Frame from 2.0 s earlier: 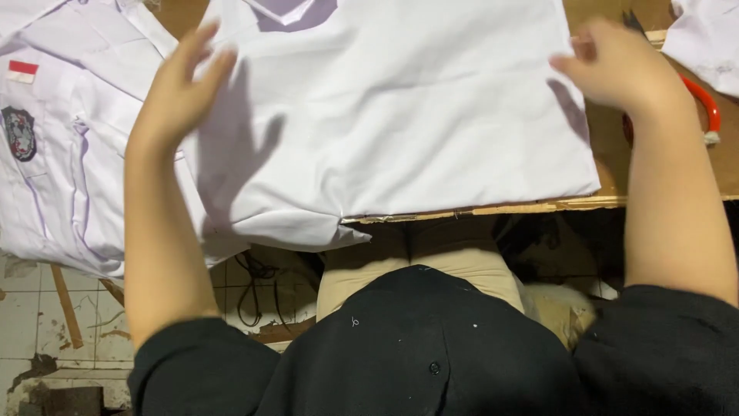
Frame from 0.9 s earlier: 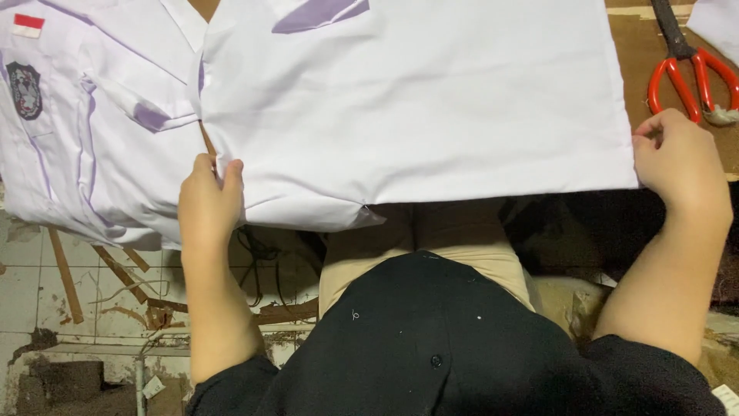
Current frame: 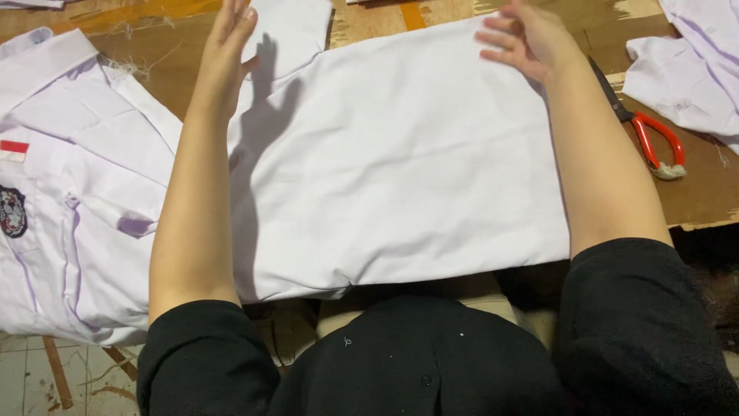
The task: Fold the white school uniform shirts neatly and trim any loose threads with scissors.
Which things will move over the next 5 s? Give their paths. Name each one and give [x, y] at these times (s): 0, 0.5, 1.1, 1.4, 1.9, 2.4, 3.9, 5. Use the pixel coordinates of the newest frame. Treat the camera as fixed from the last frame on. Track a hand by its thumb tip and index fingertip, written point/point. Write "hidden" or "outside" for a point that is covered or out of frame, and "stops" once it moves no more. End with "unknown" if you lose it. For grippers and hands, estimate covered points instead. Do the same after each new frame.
white short-sleeved uniform shirt: [398, 162] [385, 154] [384, 141] [381, 134] [388, 139] [381, 143] [398, 150] [401, 144]
left hand: [253, 17]/outside [217, 69]/[201, 91] [213, 48]/[210, 65] [207, 109]/[179, 119] [203, 136]/[182, 136] [244, 263]/[228, 236] [254, 309]/[240, 301] [301, 321]/[299, 288]
right hand: outside/[507, 8] [506, 1]/[530, 22] outside [533, 77]/[564, 81] [572, 125]/[586, 139] [585, 208]/[603, 230] [285, 215]/[290, 215] [630, 211]/[640, 199]

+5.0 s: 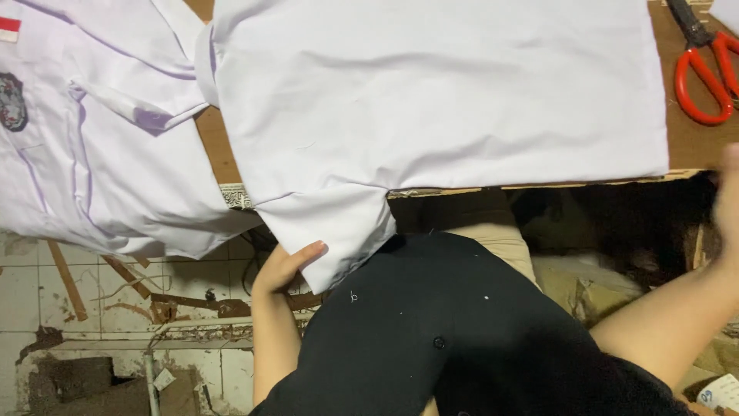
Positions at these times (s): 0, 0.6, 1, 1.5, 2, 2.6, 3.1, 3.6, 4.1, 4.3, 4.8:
white short-sleeved uniform shirt: [439, 64] [427, 76] [422, 69] [427, 28] [431, 38] [435, 41] [434, 38] [433, 45] [431, 50] [434, 52] [436, 56]
left hand: [322, 245]/[318, 215] [296, 281]/[303, 254] [230, 227]/[249, 210] [215, 93]/[209, 74] [225, 134]/[219, 146] [233, 129]/[226, 136] [253, 68]/[246, 86] [246, 84]/[249, 65] [236, 154]/[227, 147] [229, 157]/[226, 164] [235, 164]/[230, 167]
right hand: [691, 151]/[707, 137] [652, 181]/[639, 169] [698, 117]/[702, 115] [676, 67]/[672, 71] [638, 89]/[648, 82] [645, 107]/[658, 106] [626, 58]/[648, 62] [640, 49]/[657, 55] [645, 98]/[659, 94] [653, 97]/[669, 103] [654, 95]/[664, 101]

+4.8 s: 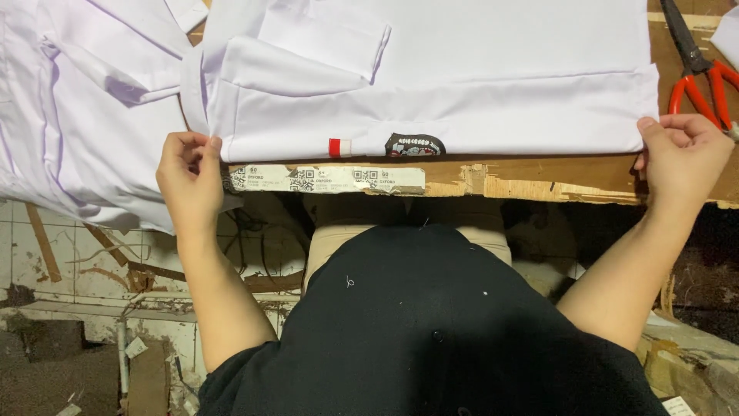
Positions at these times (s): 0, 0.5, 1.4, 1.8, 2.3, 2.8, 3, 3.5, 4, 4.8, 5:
white short-sleeved uniform shirt: [433, 52] [435, 55] [425, 47] [426, 50] [430, 55] [422, 43] [423, 46] [412, 45] [416, 53] [402, 54] [405, 51]
left hand: [213, 141]/[208, 144] [396, 151]/[408, 113] [304, 132]/[265, 86] [307, 146]/[262, 91] [423, 137]/[417, 76] [337, 121]/[303, 70] [307, 126]/[262, 80] [249, 142]/[219, 105] [329, 177]/[290, 126] [303, 155]/[275, 115] [312, 122]/[285, 79]
right hand: [645, 118]/[655, 125] [419, 168]/[404, 130] [562, 121]/[594, 81] [563, 129]/[604, 84] [502, 125]/[533, 66] [575, 97]/[609, 59] [625, 91]/[675, 64] [585, 77]/[626, 62] [339, 40]/[350, 5] outside outside

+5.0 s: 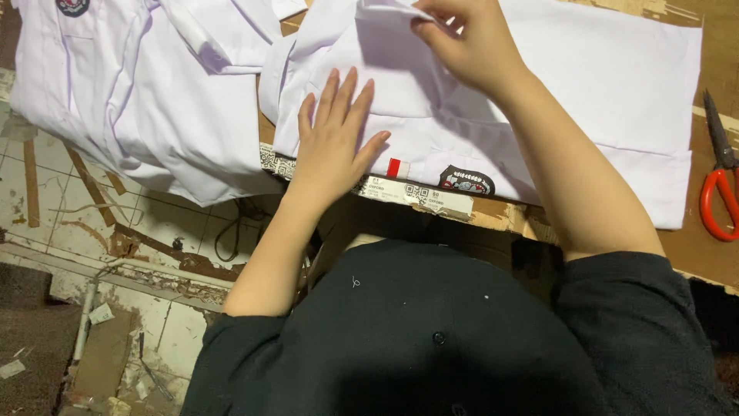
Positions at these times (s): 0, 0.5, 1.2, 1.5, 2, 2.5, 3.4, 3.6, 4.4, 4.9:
white short-sleeved uniform shirt: [485, 92] [477, 92] [485, 88] [491, 85] [496, 88] [504, 80] [493, 103] [497, 94] [491, 126] [489, 129]
left hand: [383, 134]/[367, 89] [311, 100]/[321, 84] [332, 61]/[341, 53] [332, 61]/[340, 50] [406, 125]/[389, 77] [367, 60]/[344, 20] outside outside [350, 68]/[343, 82] [304, 124]/[332, 135]
right hand: [417, 22]/[414, 25] [417, 170]/[419, 164] [440, 105]/[459, 118] [453, 101]/[465, 102] [410, 156]/[420, 102] [533, 87]/[547, 56] [679, 43]/[698, 43] [716, 41]/outside [703, 138]/[683, 148] [695, 141]/[686, 144]

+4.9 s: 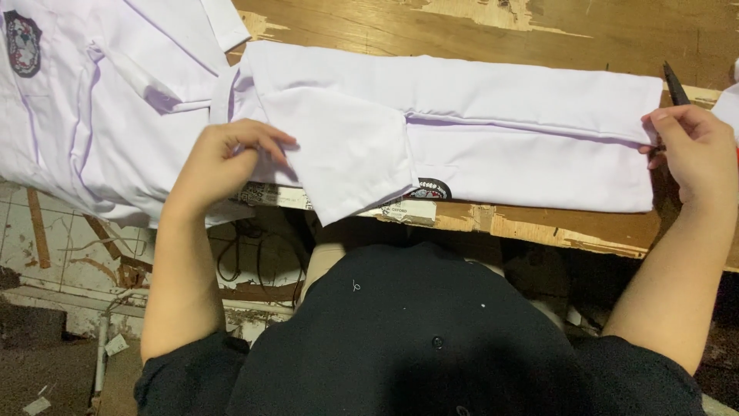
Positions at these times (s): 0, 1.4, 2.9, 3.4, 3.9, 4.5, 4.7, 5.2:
left hand: [252, 152]/[281, 158] [260, 75]/[235, 23] [256, 35]/[262, 40] [257, 29]/[260, 26] [250, 37]/[251, 23] [310, 213]/[342, 176] [317, 208]/[341, 180] [303, 100]/[297, 123]
right hand: [659, 115]/[651, 119] [651, 110]/[668, 82] [646, 86]/[665, 71] [652, 77]/[660, 74] [662, 78]/[661, 74] [437, 171]/[391, 158] [422, 176]/[395, 156] [404, 107]/[416, 119]

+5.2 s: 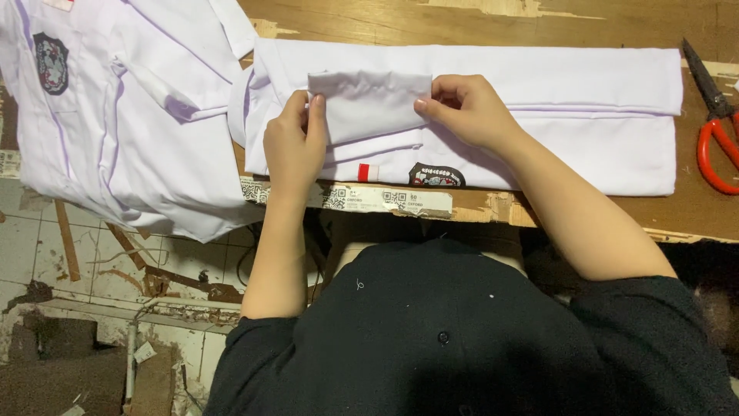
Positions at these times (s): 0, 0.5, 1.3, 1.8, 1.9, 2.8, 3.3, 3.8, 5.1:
white short-sleeved uniform shirt: [460, 118] [468, 115] [454, 119] [451, 117] [452, 117] [420, 112] [405, 121] [402, 120] [396, 119]
left hand: [317, 101]/[312, 125] [328, 99]/[307, 72] [538, 166]/[528, 93] [596, 163]/[588, 102] [595, 162]/[589, 103] [523, 129]/[482, 148] [586, 69]/[561, 51] [569, 50]/[570, 52] [553, 35]/[518, 51]
right hand: [416, 103]/[428, 113] [420, 98]/[427, 67] [661, 114]/[682, 128] [649, 95]/[695, 127] [657, 96]/[676, 118] [529, 128]/[540, 89] [556, 212]/[572, 186] [524, 190]/[526, 187] [625, 50]/[613, 56]

